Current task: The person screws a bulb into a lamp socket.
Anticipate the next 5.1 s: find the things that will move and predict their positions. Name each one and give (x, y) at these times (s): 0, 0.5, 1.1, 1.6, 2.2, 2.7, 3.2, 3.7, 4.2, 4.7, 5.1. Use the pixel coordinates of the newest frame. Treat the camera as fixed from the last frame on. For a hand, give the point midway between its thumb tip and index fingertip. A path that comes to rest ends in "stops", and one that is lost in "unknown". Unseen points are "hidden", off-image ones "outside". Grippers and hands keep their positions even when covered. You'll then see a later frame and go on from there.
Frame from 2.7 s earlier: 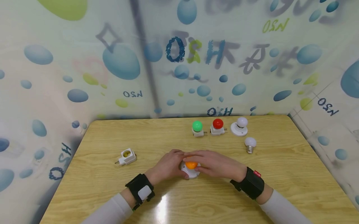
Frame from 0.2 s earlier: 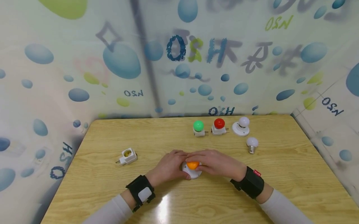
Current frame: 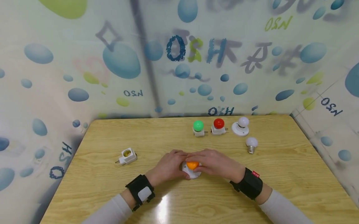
orange bulb: (192, 164) (192, 163) (193, 163) (192, 162) (185, 142) (179, 128) stops
round white lamp socket: (192, 171) (192, 171) (192, 171) (192, 169) (182, 151) (178, 138) (178, 135) stops
left hand: (188, 167) (188, 167) (188, 166) (183, 160) (160, 150) (153, 150) (149, 151) (147, 150) (134, 148) (127, 150) (124, 154)
right hand: (188, 167) (186, 167) (188, 165) (189, 164) (181, 144) (175, 130) (175, 128) (173, 128) (176, 132) (187, 140) (199, 142)

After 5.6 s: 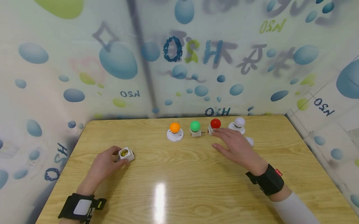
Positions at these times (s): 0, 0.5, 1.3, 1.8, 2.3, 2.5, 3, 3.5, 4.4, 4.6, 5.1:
square white plug-in socket: (126, 155) (150, 149) (188, 162) (189, 164) stops
white bulb: (250, 142) (250, 142) (250, 142) (250, 142) (250, 142) (250, 142) (246, 143) (239, 137) (201, 151) (196, 154) (191, 158)
left hand: (122, 156) (146, 150) (184, 163) (185, 163) (170, 156) (166, 156) (162, 157) (177, 161) (185, 165) stops
right hand: (210, 141) (220, 142) (230, 143) (236, 140) (243, 135) (243, 137) (241, 140) (232, 137) (196, 153) (192, 155) (187, 159)

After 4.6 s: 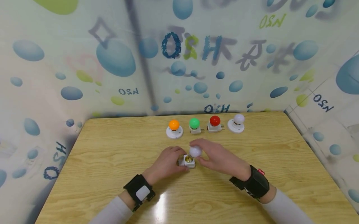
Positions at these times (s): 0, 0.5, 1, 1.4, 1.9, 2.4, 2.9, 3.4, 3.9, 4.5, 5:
white bulb: (196, 151) (190, 156) stops
right hand: (191, 153) (186, 157) (184, 159) (185, 160) (187, 157) (185, 159) stops

